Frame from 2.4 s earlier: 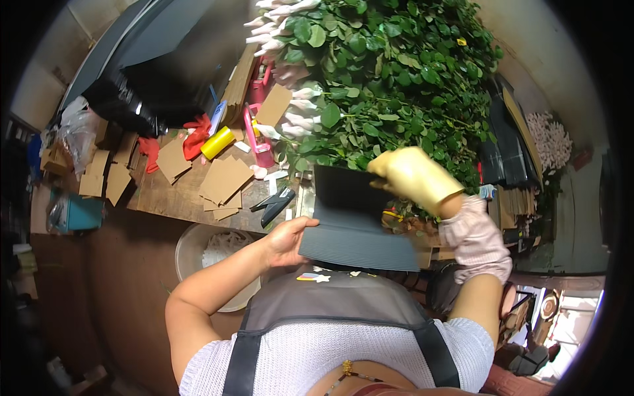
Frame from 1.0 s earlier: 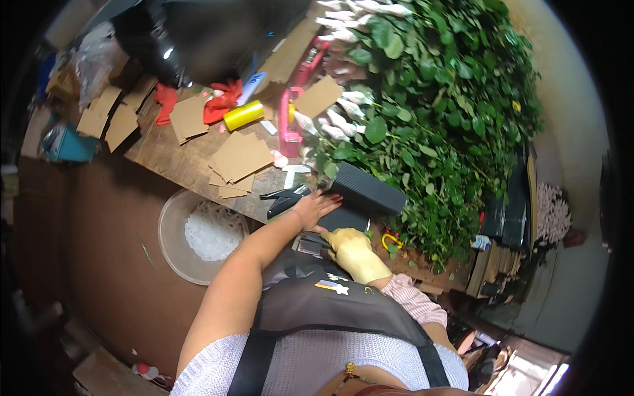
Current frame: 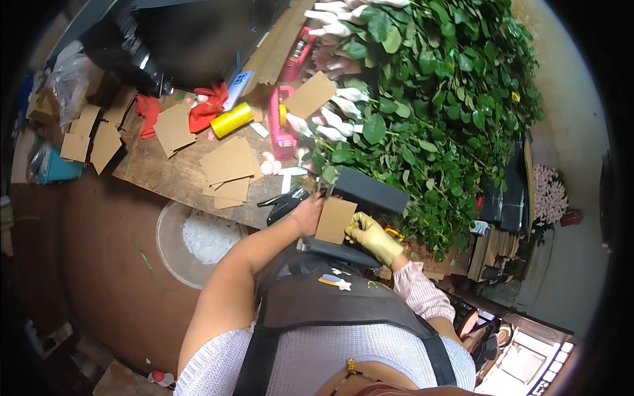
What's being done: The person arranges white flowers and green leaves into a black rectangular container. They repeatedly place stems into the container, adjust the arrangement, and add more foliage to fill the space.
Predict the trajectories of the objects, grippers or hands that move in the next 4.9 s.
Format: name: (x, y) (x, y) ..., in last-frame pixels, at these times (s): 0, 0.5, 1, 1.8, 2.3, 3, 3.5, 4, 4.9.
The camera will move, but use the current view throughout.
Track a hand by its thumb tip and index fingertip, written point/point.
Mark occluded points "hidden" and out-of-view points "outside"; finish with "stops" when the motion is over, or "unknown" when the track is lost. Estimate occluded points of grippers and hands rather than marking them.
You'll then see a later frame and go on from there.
black corrugated wrapping sheet: (361, 212) (368, 215) (372, 220) stops
brown cardboard square: (336, 220) (329, 214) (337, 212) (347, 217) (353, 222) (353, 222) hidden hidden hidden
leafy long-stemmed rose: hidden hidden hidden (402, 195) (425, 210) (393, 245) (393, 245) hidden hidden
leafy long-stemmed rose: hidden hidden hidden hidden hidden (412, 166) (469, 193) (449, 237) (371, 237)
left hand: (325, 224)/(339, 204) (300, 225)/(309, 201) (308, 226)/(319, 220) (308, 224)/(320, 220) (308, 233)/(320, 205) (309, 226)/(313, 220) (308, 231)/(314, 220) (291, 218)/(296, 209) (317, 232)/(322, 219)
right hand: (345, 228)/(347, 227) (327, 219)/(332, 226) (360, 224)/(354, 232) (404, 199)/(407, 190) (457, 238)/(456, 220) (416, 170)/(417, 163) (472, 205)/(478, 192) (464, 254)/(469, 241) (424, 128)/(426, 118)

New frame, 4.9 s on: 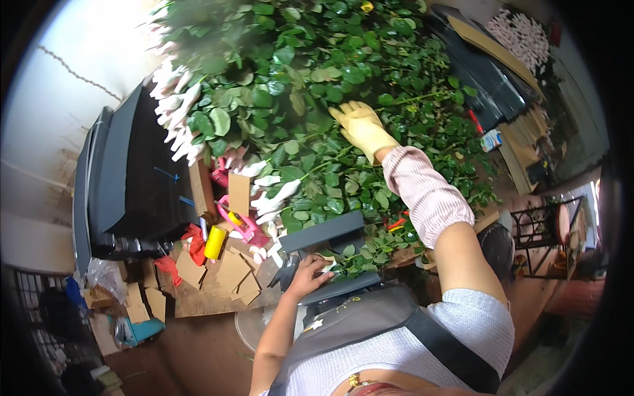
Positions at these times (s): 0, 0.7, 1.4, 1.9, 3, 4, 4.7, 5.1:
leafy long-stemmed rose: (342, 124) (396, 228) (390, 233) hidden hidden hidden hidden hidden
leafy long-stemmed rose: hidden hidden (346, 106) (391, 224) (399, 234) hidden hidden hidden
leafy long-stemmed rose: hidden hidden hidden hidden (371, 141) (399, 232) hidden hidden
leafy long-stemmed rose: hidden hidden hidden hidden hidden (344, 107) (349, 146) (377, 230)
left hand: (330, 278)/(328, 265) (328, 269)/(314, 247) (325, 269)/(321, 250) (321, 261)/(314, 251) (319, 260)/(309, 248) (320, 258)/(308, 247) (322, 261)/(319, 245) (326, 263)/(315, 245)
right hand: (338, 127)/(333, 117) (410, 224)/(399, 220) (348, 109)/(344, 106) (398, 224)/(390, 218) (369, 132)/(368, 122) (365, 110)/(352, 105) (359, 145)/(358, 142) (398, 223)/(383, 224)

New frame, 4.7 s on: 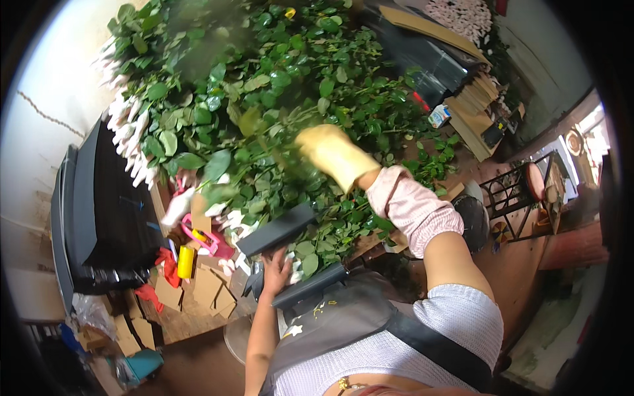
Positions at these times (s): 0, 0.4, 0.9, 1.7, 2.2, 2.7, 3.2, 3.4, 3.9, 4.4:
leafy long-stemmed rose: (295, 147) (336, 223) (334, 215) (347, 207) hidden hidden hidden hidden hidden hidden
white mesh bud sleeves: hidden hidden (287, 256) (282, 251) (284, 254) (279, 256) (264, 272) (284, 268) (269, 281) (261, 274)
left hand: (290, 263)/(284, 248) (295, 265)/(281, 250) (298, 259)/(290, 248) (272, 256)/(276, 258) (286, 249)/(285, 254) (281, 254)/(279, 260) (257, 266)/(261, 272) (288, 267)/(284, 274) (264, 270)/(269, 274) (257, 265)/(259, 269)
right hand: (300, 142)/(299, 139) (350, 211)/(336, 214) (315, 243)/(308, 229) (300, 240)/(298, 229) (300, 240)/(298, 228) (302, 237)/(301, 229) (303, 249)/(307, 241) (306, 253)/(310, 244) stops

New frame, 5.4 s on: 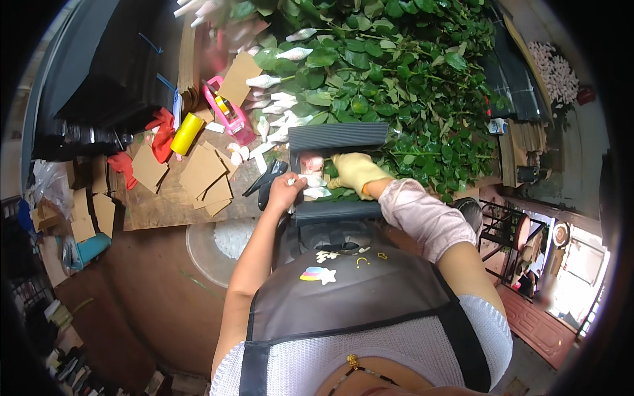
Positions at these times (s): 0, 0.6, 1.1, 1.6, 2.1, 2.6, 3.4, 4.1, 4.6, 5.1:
white mesh bud sleeves: (295, 181) (273, 201) (302, 189) (249, 240) hidden hidden hidden hidden hidden hidden
left hand: (305, 180)/(301, 186) (283, 194)/(277, 198) (313, 194)/(308, 198) (250, 240)/(247, 243) (317, 198)/(299, 167) (315, 199)/(302, 165) (316, 183)/(305, 165) (315, 173)/(299, 159) (313, 169)/(299, 163) (313, 167)/(296, 160)
right hand: (332, 186)/(337, 163) (336, 174)/(338, 158) (331, 191)/(335, 186) (342, 192)/(336, 186) (336, 193)/(336, 190) (317, 179)/(330, 181) (323, 177)/(325, 174) (324, 166)/(324, 162) (316, 165)/(319, 161) (321, 173)/(315, 164)

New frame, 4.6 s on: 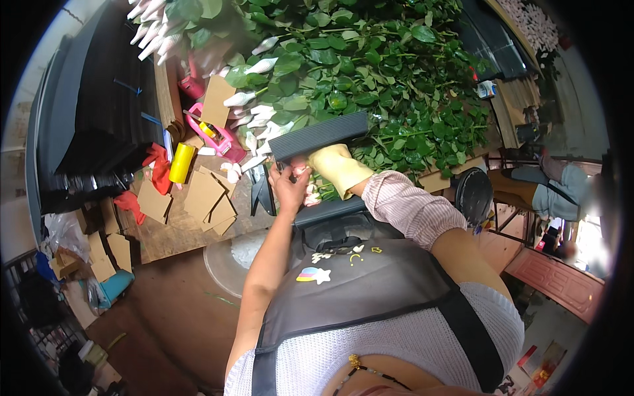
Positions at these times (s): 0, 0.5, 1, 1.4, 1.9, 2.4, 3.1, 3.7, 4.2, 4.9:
black corrugated wrapping sheet: hidden hidden (66, 110) (64, 113) (53, 123) (334, 74) (312, 100) (312, 114) (312, 119) (324, 99)
left hand: (308, 172)/(294, 169) (308, 170)/(290, 167) (152, 127)/(140, 129) (78, 115)/(44, 138) (46, 149)/(39, 149) (308, 188)/(291, 180) (307, 200)/(300, 207) (319, 191)/(323, 170) (334, 198)/(323, 166) (340, 197)/(336, 166)
right hand: (311, 168)/(313, 163) (316, 175)/(308, 167) (345, 176)/(336, 161) (345, 185)/(333, 169) (334, 193)/(318, 176) (354, 141)/(353, 145) (343, 187)/(340, 185) (338, 199)/(328, 198) (303, 159)/(295, 143) (223, 190)/(213, 186)

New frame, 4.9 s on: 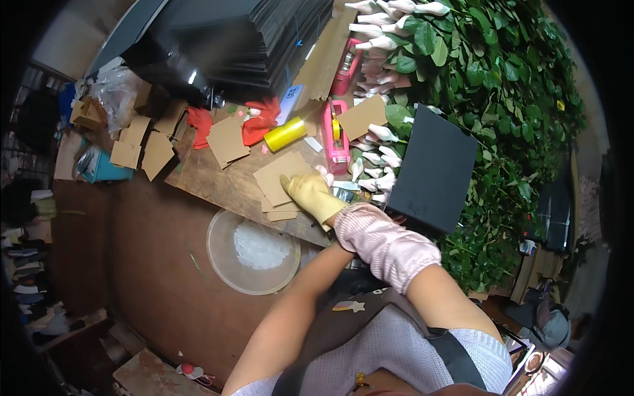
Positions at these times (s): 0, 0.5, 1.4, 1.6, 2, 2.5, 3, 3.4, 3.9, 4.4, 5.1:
black corrugated wrapping sheet: (428, 178) (416, 184) (434, 189) (421, 179) (415, 198) stops
brown cardboard square: (281, 176) (395, 239) (403, 238) (410, 241) (427, 241) (427, 241) (427, 241) (427, 241) (427, 241) (427, 241) hidden
leafy long-stemmed rose: hidden hidden hidden hidden (473, 173) (503, 191) (434, 256) (425, 259) hidden hidden hidden
leafy long-stemmed rose: hidden hidden hidden hidden hidden hidden hidden (475, 167) (449, 248) (425, 264) hidden
leafy long-stemmed rose: hidden hidden hidden hidden hidden hidden hidden hidden hidden (475, 166) (444, 251)
left hand: (385, 259)/(399, 233) (382, 249)/(395, 225) (361, 233)/(366, 228) (359, 230)/(364, 226) (355, 233)/(361, 227) (357, 235)/(365, 226) (358, 249)/(367, 234) (360, 247)/(364, 235) (357, 250)/(375, 208) (364, 248)/(375, 229) (365, 243)/(378, 218)
right hand: (300, 185)/(293, 175) (393, 241)/(390, 245) (468, 207)/(472, 190) (456, 189)/(471, 163) (476, 181)/(478, 170) (512, 211)/(516, 199) (444, 261)/(444, 257) (474, 173)/(476, 162) (466, 261)/(463, 250) (475, 165)/(480, 155) (445, 264)/(441, 254)

